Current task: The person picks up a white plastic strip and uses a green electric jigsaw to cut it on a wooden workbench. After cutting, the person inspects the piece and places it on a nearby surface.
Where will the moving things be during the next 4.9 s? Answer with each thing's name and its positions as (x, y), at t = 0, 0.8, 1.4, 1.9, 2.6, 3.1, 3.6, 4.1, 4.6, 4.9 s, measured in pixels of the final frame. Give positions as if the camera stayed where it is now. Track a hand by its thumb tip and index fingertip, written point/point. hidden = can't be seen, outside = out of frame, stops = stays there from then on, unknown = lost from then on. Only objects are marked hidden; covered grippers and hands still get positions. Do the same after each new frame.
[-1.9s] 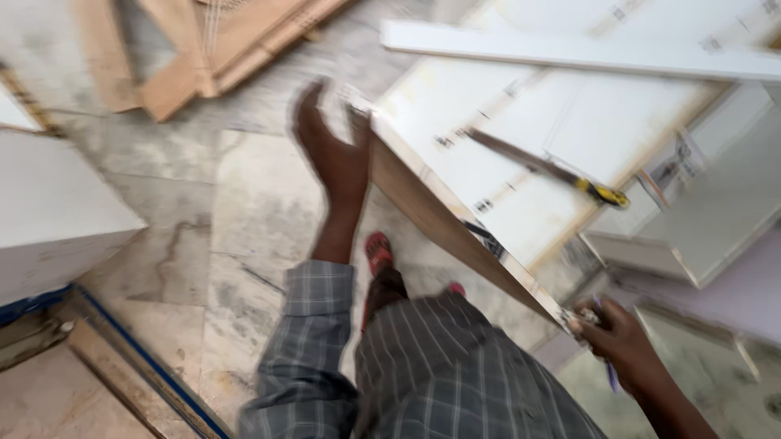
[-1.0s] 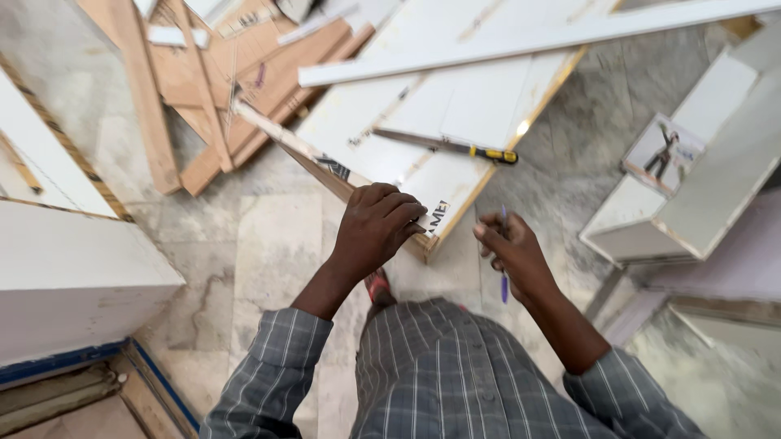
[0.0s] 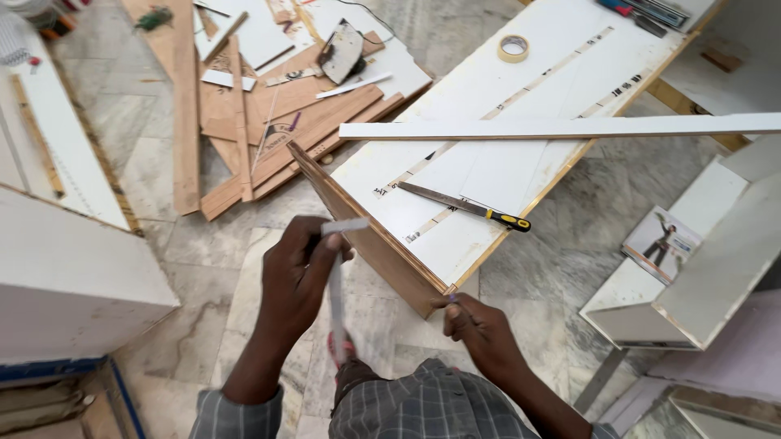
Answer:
white L-shaped plastic strip: (336, 293) (151, 182) (96, 78) outside outside outside outside outside outside outside
purple ballpoint pen: (454, 300) (314, 144) (247, 69) (276, 9) outside outside hidden hidden hidden hidden
left hand: (333, 234)/(335, 233) (145, 176)/(161, 182) (92, 79)/(104, 84) outside/(155, 5) outside outside outside outside outside outside
right hand: (449, 303)/(432, 308) (227, 177)/(232, 168) (247, 104)/(245, 76) (270, 19)/(279, 23) outside outside outside outside outside outside

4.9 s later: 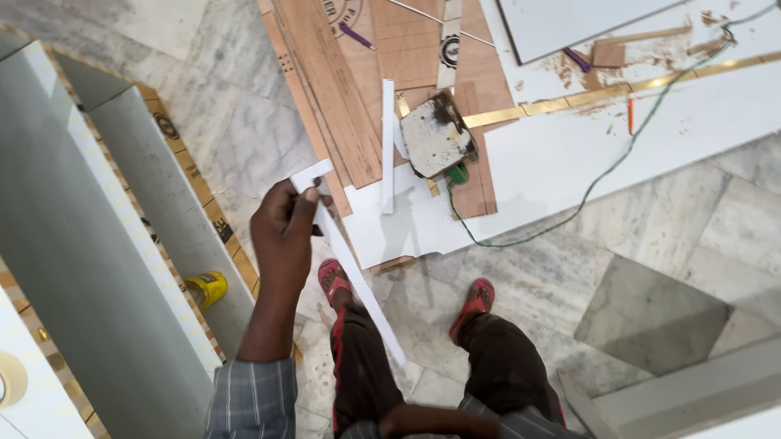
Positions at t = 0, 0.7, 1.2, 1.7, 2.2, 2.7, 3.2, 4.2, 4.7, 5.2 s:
white L-shaped plastic strip: (351, 271) (365, 232) (383, 227) (384, 229) (386, 232) (388, 232) (385, 232) (387, 232) (390, 236) (393, 238)
green electric saw with wooden base plate: (437, 137) (437, 137) (437, 137) (437, 137) (437, 137) (443, 144) (391, 175) (376, 196) (380, 197) (384, 198)
straight white plastic strip: (388, 146) (388, 146) (388, 146) (474, 147) stops
left hand: (310, 190)/(314, 185) (347, 172)/(348, 174) (366, 176)/(361, 163) (367, 179)/(363, 170) (365, 180)/(362, 172) (374, 181)/(369, 172) stops
right hand: (393, 434)/(399, 422) (379, 258)/(382, 257) (405, 200)/(406, 202) (460, 194)/(465, 190) (501, 159)/(487, 166) (478, 161)/(472, 158) (440, 166)/(439, 159) (415, 194)/(417, 185) stops

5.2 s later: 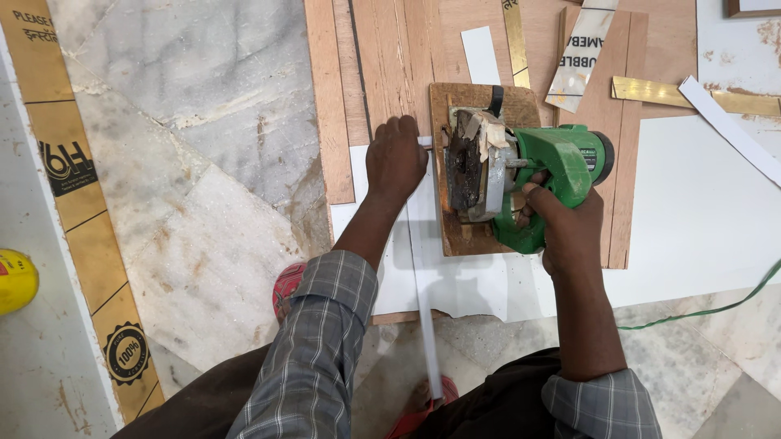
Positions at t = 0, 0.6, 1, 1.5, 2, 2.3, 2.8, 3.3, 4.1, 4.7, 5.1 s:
white L-shaped plastic strip: (421, 271) (388, 235) (276, 141) (417, 90) (391, 159) (398, 168) (409, 265) (419, 275) (424, 268) (418, 271) (424, 268)
green electric saw with wooden base plate: (510, 172) (533, 178) (571, 177) (534, 162) (526, 175) (510, 194) (478, 214) (451, 203) (412, 192) (409, 186) (404, 187)
left hand: (414, 147)/(411, 135) (404, 100)/(404, 99) (447, 61)/(446, 51) (401, 90)/(410, 80) (385, 178)/(371, 170) (394, 186)/(379, 182) (410, 211)/(405, 213) (418, 217)/(418, 221) (422, 213)/(422, 213) stops
right hand: (530, 189)/(536, 179) (536, 188)/(539, 176) (539, 191)/(541, 181) (538, 194)/(541, 183) (535, 195)/(537, 182) (538, 187)/(541, 178) (526, 184)/(530, 178) (510, 200)/(511, 186) (503, 201)/(503, 183) stops

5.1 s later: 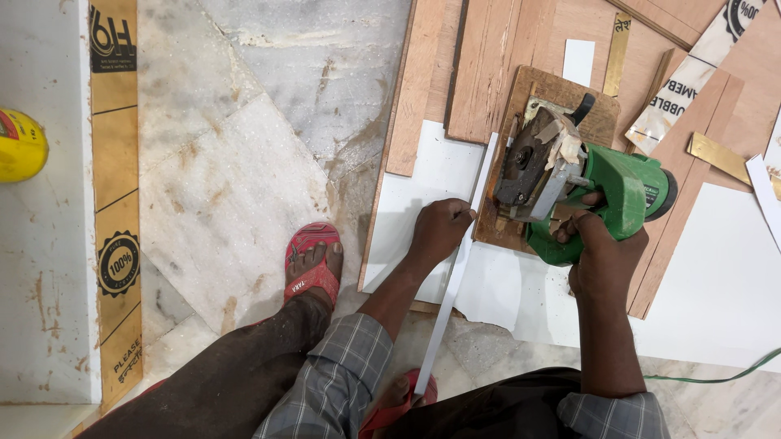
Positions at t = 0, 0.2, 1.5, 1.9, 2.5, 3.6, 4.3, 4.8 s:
right hand: (580, 214)/(586, 199) (582, 213)/(588, 199) (586, 201)/(593, 192) stops

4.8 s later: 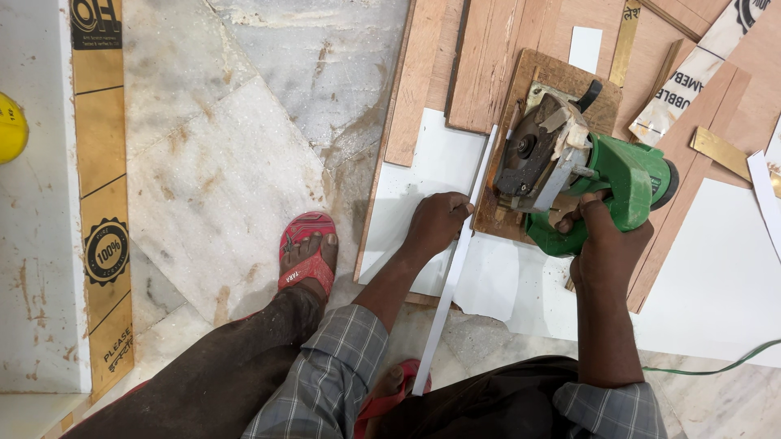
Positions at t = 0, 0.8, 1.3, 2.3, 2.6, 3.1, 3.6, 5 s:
right hand: (586, 197)/(592, 194) (588, 196)/(593, 193) (587, 196)/(592, 192) (588, 192)/(593, 190) (588, 193)/(593, 189) (590, 191)/(595, 188) (591, 190)/(596, 185) (609, 181)/(613, 171)

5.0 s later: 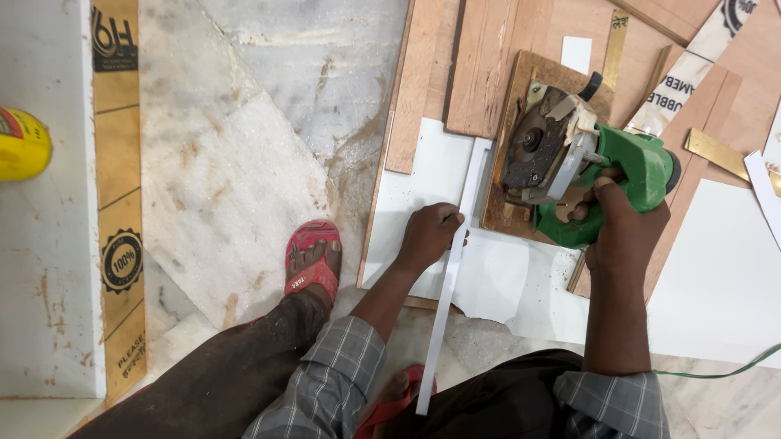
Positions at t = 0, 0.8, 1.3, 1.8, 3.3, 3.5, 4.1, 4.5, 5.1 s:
white L-shaped plastic strip: (449, 276) (447, 245) (458, 244) (488, 231) (629, 199) (640, 255) (632, 248) hidden hidden
green electric saw with wooden base plate: (571, 154) (663, 172) (654, 186) (602, 142) (657, 159) stops
left hand: (462, 215)/(465, 221) (457, 204)/(457, 210) (476, 203)/(472, 205) (508, 191)/(507, 192) (618, 217)/(601, 229) (620, 259)/(598, 273) (609, 247)/(583, 270) unknown
right hand: (601, 182)/(605, 172) (692, 254)/(699, 242) (668, 259)/(665, 239) (598, 222)/(594, 205) (724, 288)/(699, 273) (761, 282)/(737, 250) (769, 243)/outside unknown

